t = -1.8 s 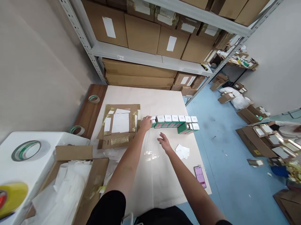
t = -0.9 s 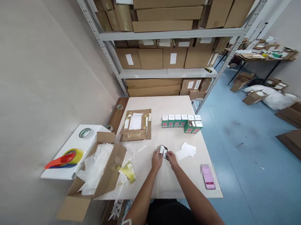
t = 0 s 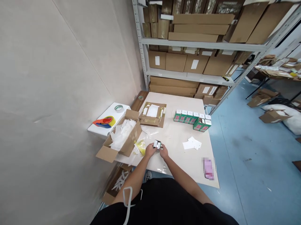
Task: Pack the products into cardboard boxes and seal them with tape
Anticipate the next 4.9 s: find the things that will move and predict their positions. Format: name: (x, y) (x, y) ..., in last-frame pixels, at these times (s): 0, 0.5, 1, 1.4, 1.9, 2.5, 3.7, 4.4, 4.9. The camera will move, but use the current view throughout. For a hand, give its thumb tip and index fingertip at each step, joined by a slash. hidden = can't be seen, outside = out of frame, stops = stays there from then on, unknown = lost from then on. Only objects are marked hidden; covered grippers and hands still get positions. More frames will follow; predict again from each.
pink tumbler: hidden hidden (156, 144) (156, 143) (154, 140) (159, 122) (155, 119) stops
left hand: (156, 147)/(156, 145) (151, 145)/(153, 137) (155, 148)/(155, 139) (155, 148)/(156, 139) (155, 148)/(155, 138) (151, 127)/(145, 117) (157, 114)/(151, 101) (157, 114)/(151, 103) (158, 117)/(152, 103)
right hand: (159, 148)/(159, 144) (155, 145)/(158, 142) (160, 145)/(162, 142) (154, 146)/(157, 144) (154, 138)/(158, 136) (160, 111)/(164, 106) (153, 128)/(167, 114) (151, 128)/(163, 116) (152, 130)/(165, 116)

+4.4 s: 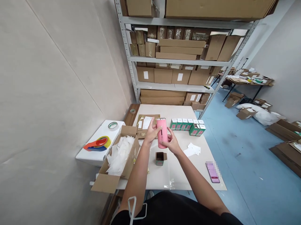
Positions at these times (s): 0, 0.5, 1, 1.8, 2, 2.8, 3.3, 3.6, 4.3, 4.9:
pink tumbler: (162, 133) (162, 134) (164, 134) (167, 137) (165, 138) (158, 146) (159, 150) (161, 156) hidden hidden
left hand: (164, 126)/(154, 116) (166, 129)/(155, 116) (167, 128)/(156, 116) (168, 132)/(157, 120) (166, 133)/(158, 122) (158, 145)/(154, 137) (160, 151)/(157, 143) (162, 158)/(160, 151) (162, 159)/(161, 155) (151, 159)/(154, 154)
right hand: (160, 142)/(168, 127) (161, 144)/(169, 127) (162, 144)/(170, 127) (163, 146)/(172, 130) (163, 147)/(171, 131) (169, 156)/(168, 151) (166, 160)/(164, 156) (166, 162)/(164, 156) (165, 163)/(164, 154) (155, 152)/(155, 148)

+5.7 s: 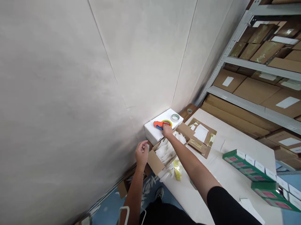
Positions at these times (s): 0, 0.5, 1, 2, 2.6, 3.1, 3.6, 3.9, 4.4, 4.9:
green and white product box: (198, 179) (198, 178) (198, 178) (205, 181) (201, 177) (201, 177) (201, 177) (201, 177) (206, 183) (201, 173)
orange and blue tape dispenser: (163, 125) (203, 142) (237, 201) outside hidden hidden outside stops
small brown cardboard shipping box: (201, 136) (201, 136) (201, 136) (201, 136) (201, 132) (201, 135) (211, 139) (232, 147) (264, 194) (256, 215)
left hand: (146, 144)/(148, 142) (179, 134)/(177, 129) (233, 167)/(228, 160) (227, 189)/(226, 183) (199, 140)/(195, 135) (193, 139)/(191, 137) (211, 143)/(208, 142) (229, 157)/(222, 152) (221, 187)/(214, 173) (207, 178)/(204, 165)
right hand: (163, 130)/(163, 128) (202, 149)/(202, 146) (235, 208)/(234, 205) (238, 216)/(236, 208) (205, 151)/(204, 144) (201, 154)/(200, 148) (209, 150)/(207, 152) (236, 163)/(229, 161) outside outside

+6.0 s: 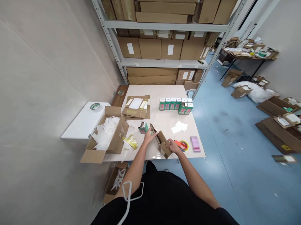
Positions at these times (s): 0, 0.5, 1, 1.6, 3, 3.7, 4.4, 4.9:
orange and blue tape dispenser: (182, 146) (182, 146) (182, 146) (182, 146) (182, 146) (182, 144) (197, 139) (188, 134)
small brown cardboard shipping box: (161, 141) (161, 140) (161, 140) (160, 140) (163, 139) stops
right hand: (166, 146)/(167, 144) (168, 138)/(168, 136) (166, 135)/(164, 134) (164, 131)/(162, 128) (168, 144)/(167, 136) (179, 149)/(180, 146) (194, 144)/(194, 141) (185, 137)/(187, 136)

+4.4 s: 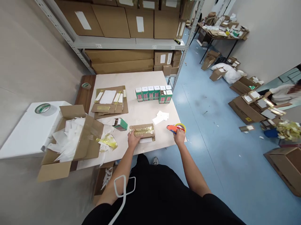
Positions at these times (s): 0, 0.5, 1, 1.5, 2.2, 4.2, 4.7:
orange and blue tape dispenser: (176, 129) (165, 126) (152, 127) (157, 127) (152, 132) (141, 130) (141, 130)
small brown cardboard shipping box: (142, 133) (142, 133) (142, 132) (146, 134) (147, 135) hidden (147, 138)
right hand: (174, 133)/(174, 130) (164, 130)/(166, 128) (153, 129)/(154, 128) (158, 130)/(159, 129) (152, 136)/(152, 132) (142, 131)/(148, 130) (142, 131)/(147, 130)

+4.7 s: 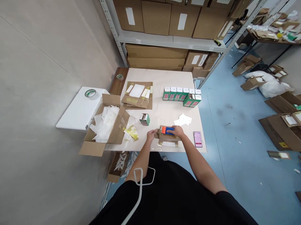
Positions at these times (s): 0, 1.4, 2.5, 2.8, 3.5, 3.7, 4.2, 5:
orange and blue tape dispenser: (167, 130) (167, 130) (181, 133) (189, 134) (195, 135) (190, 135) (189, 138) (188, 139)
left hand: (158, 130)/(157, 131) (163, 137)/(162, 125) (164, 138)/(165, 126) (164, 137)/(165, 126) (164, 137)/(165, 126) (165, 137)/(165, 126) (165, 137)/(165, 126) (167, 130)/(164, 128)
right hand: (166, 130)/(170, 130) (167, 130)/(171, 130) (180, 134)/(185, 133) (188, 135)/(193, 134) (193, 137)/(198, 135) (189, 136)/(192, 136) (186, 139)/(188, 138) (178, 134)/(183, 131)

